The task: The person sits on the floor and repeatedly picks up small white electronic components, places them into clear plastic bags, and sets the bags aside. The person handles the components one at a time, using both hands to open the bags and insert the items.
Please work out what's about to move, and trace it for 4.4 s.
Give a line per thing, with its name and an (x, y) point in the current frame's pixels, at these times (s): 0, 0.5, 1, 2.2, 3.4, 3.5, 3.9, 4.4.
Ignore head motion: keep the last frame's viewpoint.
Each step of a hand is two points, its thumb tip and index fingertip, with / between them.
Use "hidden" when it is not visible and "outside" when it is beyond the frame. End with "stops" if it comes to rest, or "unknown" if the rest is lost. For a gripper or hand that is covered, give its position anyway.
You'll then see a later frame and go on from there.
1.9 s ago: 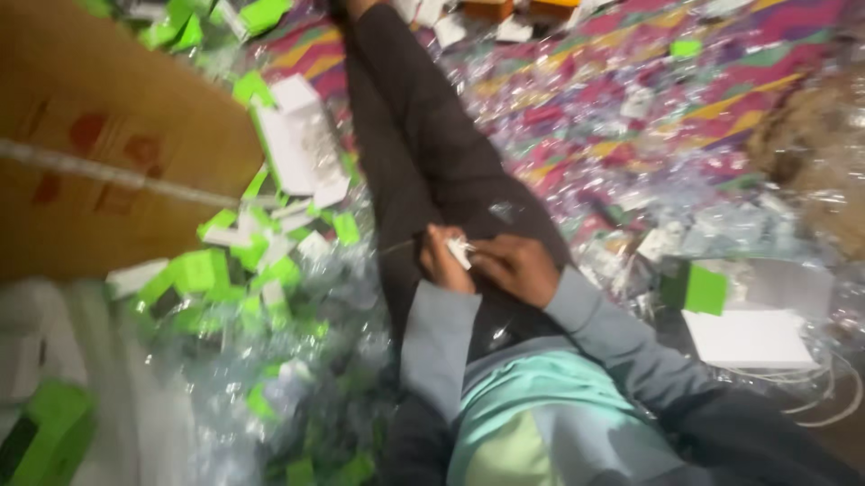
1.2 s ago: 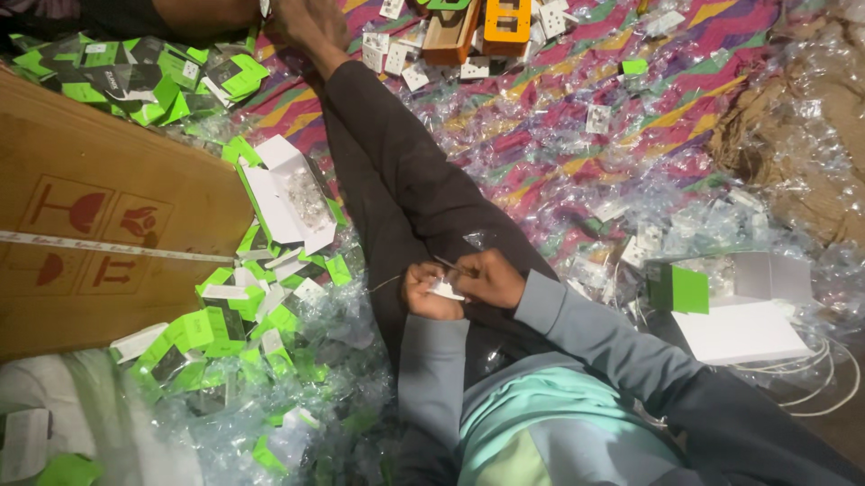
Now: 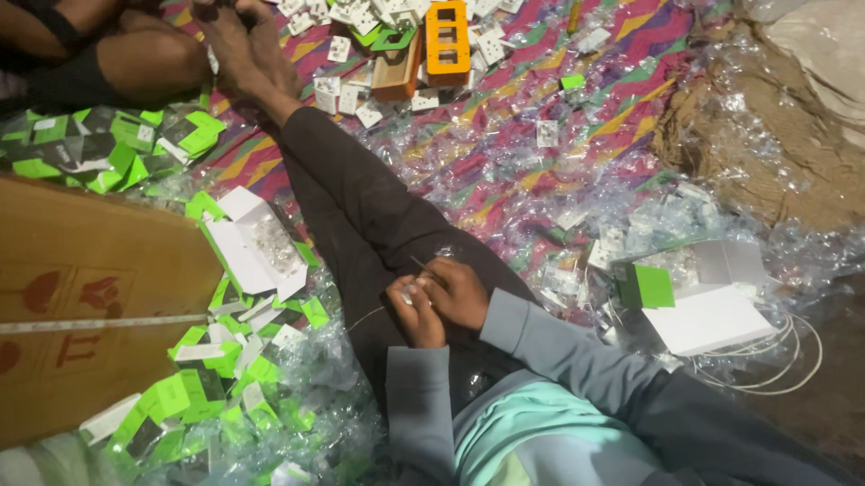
white socket module: (414, 289) (411, 289) (422, 283) (416, 280) (429, 290) stops
small screwdriver: (426, 267) hidden hidden hidden hidden hidden (460, 271) hidden
left hand: (415, 286)/(412, 278) (415, 289)/(402, 274) (423, 289)/(405, 276) (410, 297)/(388, 269) (437, 292)/(413, 285) (436, 289)/(413, 285) (431, 292)/(413, 286) (428, 295)/(412, 286)
right hand: (423, 282)/(424, 278) (428, 276)/(428, 274) (450, 238)/(447, 247) (427, 286)/(423, 272) (453, 294)/(452, 288) (447, 290)/(449, 284) (450, 295)/(447, 277) (448, 307)/(438, 295)

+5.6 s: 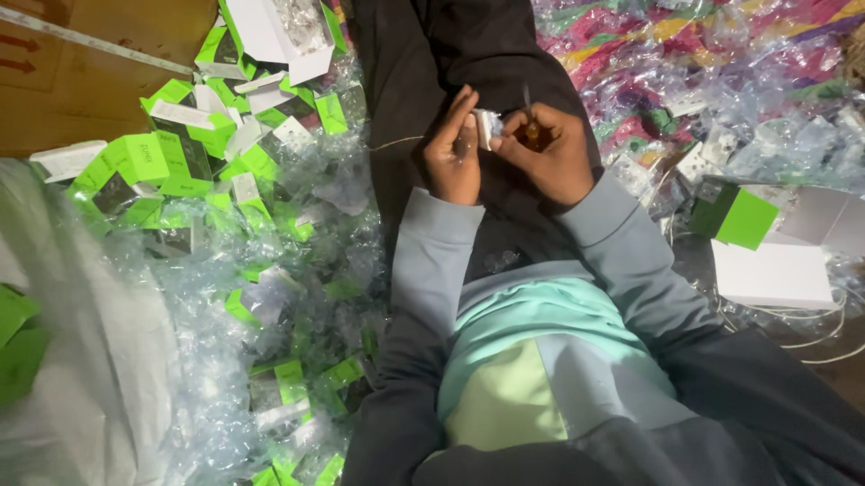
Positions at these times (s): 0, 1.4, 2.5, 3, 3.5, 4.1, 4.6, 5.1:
white socket module: (485, 130) (488, 132) (506, 143) (483, 135) hidden hidden hidden hidden
white socket module: hidden hidden hidden hidden hidden hidden (609, 181) (549, 162)
small screwdriver: (530, 119) (504, 133) hidden hidden hidden hidden hidden hidden
clear plastic bag: hidden (483, 140) (480, 117) (451, 119) (447, 133) hidden hidden hidden
left hand: (473, 117)/(471, 95) (482, 125)/(484, 126) (473, 105)/(492, 109) (447, 105)/(456, 103) (435, 131)/(454, 135) (256, 340)/(221, 317) (554, 183)/(553, 156) (526, 127)/(560, 122)

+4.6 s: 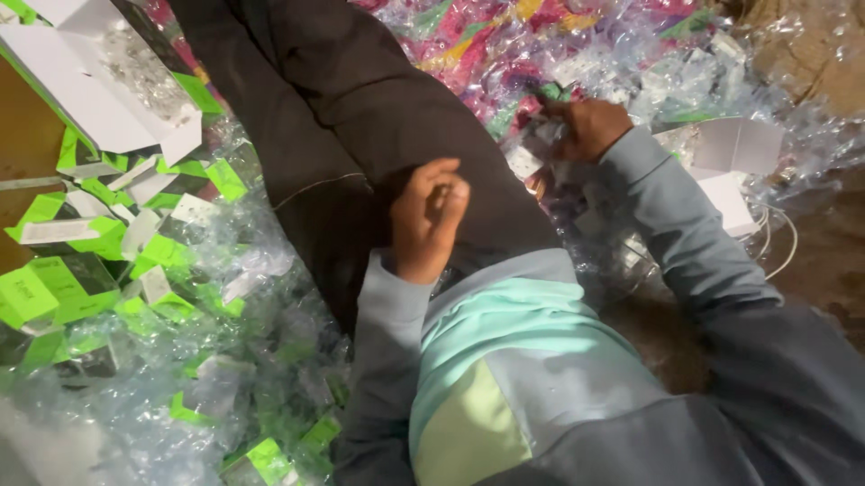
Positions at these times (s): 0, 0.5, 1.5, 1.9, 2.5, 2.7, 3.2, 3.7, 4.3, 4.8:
white socket module: (524, 162) (448, 171) (320, 206) (298, 219) (362, 181) (364, 180) (369, 178) (399, 154) (391, 183) (382, 169)
small screwdriver: hidden hidden hidden hidden hidden hidden (394, 142) (428, 98) (404, 140) (408, 128)
clear plastic bag: hidden (448, 171) (320, 206) (298, 219) (362, 181) (364, 180) (371, 176) (406, 142) (391, 178) (383, 165)
left hand: (459, 191)/(451, 164) (413, 145)/(447, 128) (323, 200)/(324, 192) (295, 214)/(286, 210) (324, 179)/(353, 166) (329, 180)/(359, 168) (360, 169)/(358, 154) (395, 161)/(395, 139) (370, 152)/(379, 162) (421, 180)/(373, 143)
right hand: (541, 151)/(545, 109) (549, 102)/(575, 37) (446, 200)/(399, 172) (420, 213)/(387, 184) (383, 192)/(376, 180) (387, 188)/(380, 176) (389, 155)/(387, 148) (411, 108)/(404, 112) (388, 157)/(397, 161) (393, 148)/(401, 154)

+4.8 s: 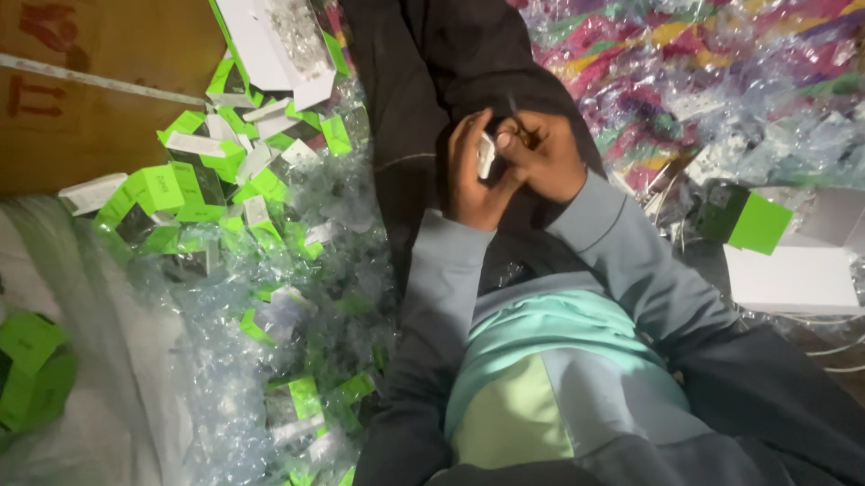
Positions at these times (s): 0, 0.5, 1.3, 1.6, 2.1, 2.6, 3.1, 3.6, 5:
white socket module: (484, 154) (484, 148) (398, 157) (463, 169) (331, 154) (316, 137) (301, 134) (283, 130) (529, 203)
small screwdriver: (519, 121) (512, 104) (551, 96) (558, 83) (566, 74) (560, 74) (556, 77) (546, 85) hidden
clear plastic bag: (487, 151) (488, 142) (507, 134) (518, 135) (521, 125) (518, 126) (513, 130) (505, 133) hidden
left hand: (521, 172)/(485, 127) (490, 155)/(480, 125) (361, 149)/(391, 133) (478, 160)/(467, 156) (335, 145)/(321, 122) (330, 129)/(313, 132) (335, 119)/(327, 120) (290, 103)/(283, 99) (488, 219)/(475, 166)
right hand: (499, 138)/(504, 146) (493, 115)/(493, 133) (529, 99)/(533, 118) (528, 90)/(546, 118) (541, 90)/(549, 99) (536, 86)/(544, 95) (534, 93)/(540, 98) (520, 98)/(526, 107) (523, 210)/(520, 194)

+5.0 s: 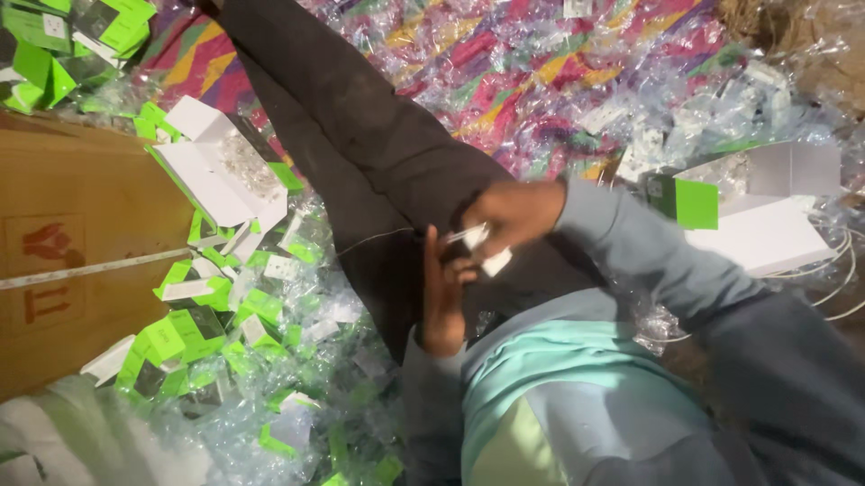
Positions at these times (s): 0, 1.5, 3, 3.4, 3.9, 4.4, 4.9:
white socket module: hidden (552, 201) (444, 242) (448, 253) (426, 257) (437, 259) (438, 246)
small screwdriver: hidden hidden hidden (463, 237) (460, 241) (456, 245) (445, 218)
clear plastic bag: hidden hidden (444, 242) (447, 251) (426, 257) (437, 258) (438, 244)
left hand: (453, 276)/(430, 231) (382, 305)/(361, 293) (395, 214)/(432, 217) (401, 218)/(441, 240) (367, 234)/(411, 241) (395, 235)/(431, 243) (415, 231)/(416, 232)
right hand: (482, 259)/(477, 243) (558, 211)/(574, 190) (479, 250)/(450, 229) (483, 253)/(456, 246) (515, 278)/(475, 271) (455, 263)/(446, 247) (446, 234)/(447, 226)

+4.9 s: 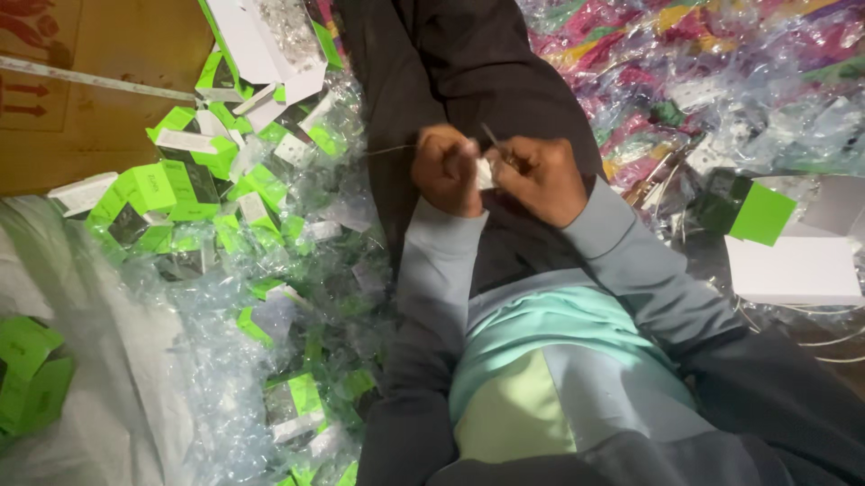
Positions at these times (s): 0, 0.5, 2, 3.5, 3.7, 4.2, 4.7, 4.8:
white socket module: (484, 173) (476, 138) (481, 129) (477, 150) (469, 152) (462, 141) (481, 157) (474, 152)
small screwdriver: (499, 146) (510, 127) hidden (515, 86) (510, 101) (529, 92) (549, 82) (541, 91)
clear plastic bag: (485, 171) (478, 138) (490, 127) (492, 138) (488, 143) (482, 132) (502, 150) (495, 145)
left hand: (471, 146)/(466, 151) (494, 150)/(456, 112) (488, 118)/(475, 96) (484, 145)/(471, 123) (466, 140)/(460, 132) (472, 145)/(456, 123) (496, 160)/(482, 140) (491, 157)/(475, 138)
right hand: (495, 164)/(498, 155) (501, 141)/(504, 131) (512, 84)/(515, 94) (498, 87)/(504, 100) (496, 107)/(504, 119) (561, 113)/(563, 107) (529, 92)/(534, 120) (518, 110)/(524, 124)

